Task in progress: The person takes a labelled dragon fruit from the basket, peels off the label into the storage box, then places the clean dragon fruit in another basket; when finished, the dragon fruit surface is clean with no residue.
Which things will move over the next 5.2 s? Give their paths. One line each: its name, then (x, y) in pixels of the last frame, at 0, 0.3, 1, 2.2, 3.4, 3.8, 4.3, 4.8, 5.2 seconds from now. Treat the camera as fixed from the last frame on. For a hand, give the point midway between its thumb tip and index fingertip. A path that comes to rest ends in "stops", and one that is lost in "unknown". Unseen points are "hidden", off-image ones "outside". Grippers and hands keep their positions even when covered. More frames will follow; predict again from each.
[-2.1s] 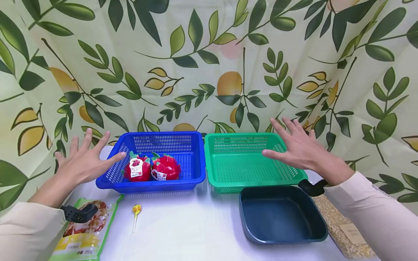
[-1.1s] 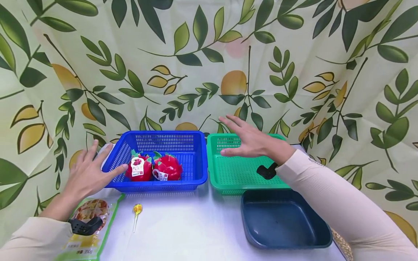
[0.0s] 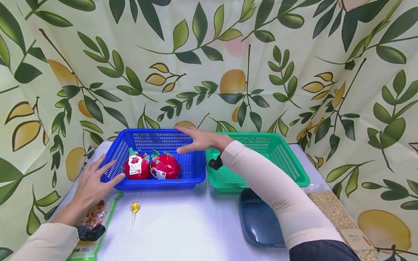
red dragon fruit: (166, 167) (166, 167) (164, 167) (171, 159) (193, 173) (193, 191) (193, 216) (197, 218) (197, 218)
white fruit label: (158, 173) (158, 173) (158, 173) (173, 159) (205, 170) (206, 190) (204, 214) stops
right hand: (176, 139) (167, 145) (160, 165) (171, 159) (199, 168) (201, 188) (200, 212) (204, 214) (205, 213)

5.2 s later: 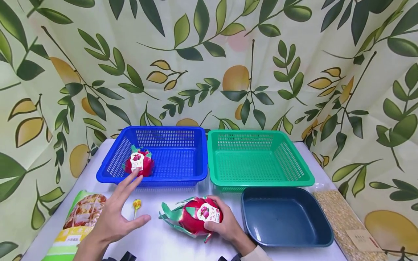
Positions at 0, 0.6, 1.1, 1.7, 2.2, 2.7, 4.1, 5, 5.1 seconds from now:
white fruit label: (208, 213) (208, 211) (208, 211) (206, 207) (206, 207) (206, 208) (216, 198) (262, 219) (264, 222)
left hand: (147, 198) (182, 215) (191, 217) (196, 216) stops
right hand: (205, 212) (206, 211) (205, 210) (214, 202) (208, 184) (199, 201) (215, 189) (263, 214) (264, 218)

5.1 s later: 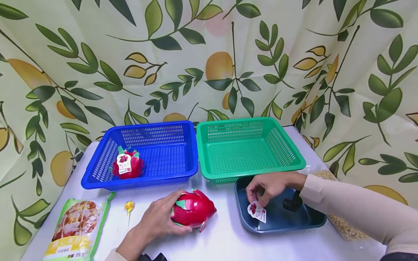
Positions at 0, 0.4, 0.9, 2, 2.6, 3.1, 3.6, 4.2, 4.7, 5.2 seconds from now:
red dragon fruit: (193, 209) (193, 208) (192, 208) (192, 207) (197, 205) (217, 172) (255, 143) (266, 152) (275, 156) (271, 155)
left hand: (189, 211) (189, 211) (189, 211) (191, 211) (194, 208) (218, 171) (255, 139) (266, 147) (275, 150) (278, 145)
right hand: (257, 208) (256, 207) (251, 203) (300, 163) (301, 168) stops

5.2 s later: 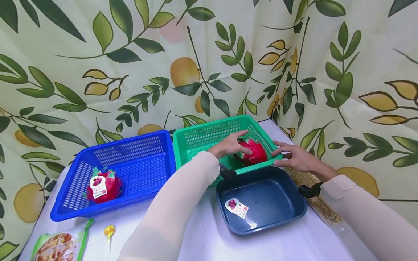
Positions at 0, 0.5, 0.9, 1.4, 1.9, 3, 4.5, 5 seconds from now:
left hand: (252, 142) (233, 130) (197, 135) (103, 159) (53, 184) (69, 197) stops
right hand: (276, 161) (277, 161) (277, 162) (277, 162) (276, 162) (277, 150) (161, 147) (119, 164)

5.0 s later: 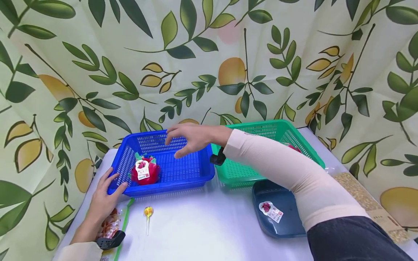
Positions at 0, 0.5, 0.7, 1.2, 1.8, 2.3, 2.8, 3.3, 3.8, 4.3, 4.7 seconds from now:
red dragon fruit: (145, 172) (145, 172) (145, 172) (144, 172) (160, 166) (157, 167) (155, 169) (157, 163) (170, 149) (191, 188) (200, 206)
white fruit label: (142, 170) (142, 170) (142, 169) (141, 168) (165, 158) (161, 158) (158, 161) (159, 154) (177, 139) (202, 179) (212, 198)
right hand: (171, 152) (143, 163) (138, 165) (140, 170) (165, 165) (160, 164) (159, 169) (160, 162) (173, 148) (193, 187) (202, 206)

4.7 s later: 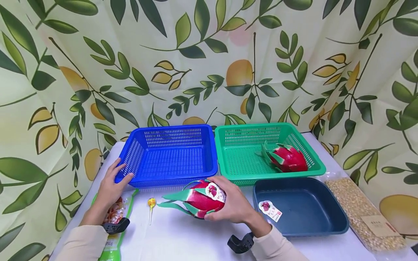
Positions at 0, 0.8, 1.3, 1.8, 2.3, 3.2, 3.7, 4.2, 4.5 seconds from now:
red dragon fruit: (203, 199) (206, 209) stops
white fruit label: (216, 192) (215, 202) (215, 201) (215, 200) stops
left hand: (128, 168) (127, 162) (152, 182) (185, 203) (204, 210) stops
right hand: (205, 199) (210, 208) (209, 208) (209, 208) (209, 207) (220, 187) (209, 188) (203, 201) (207, 202)

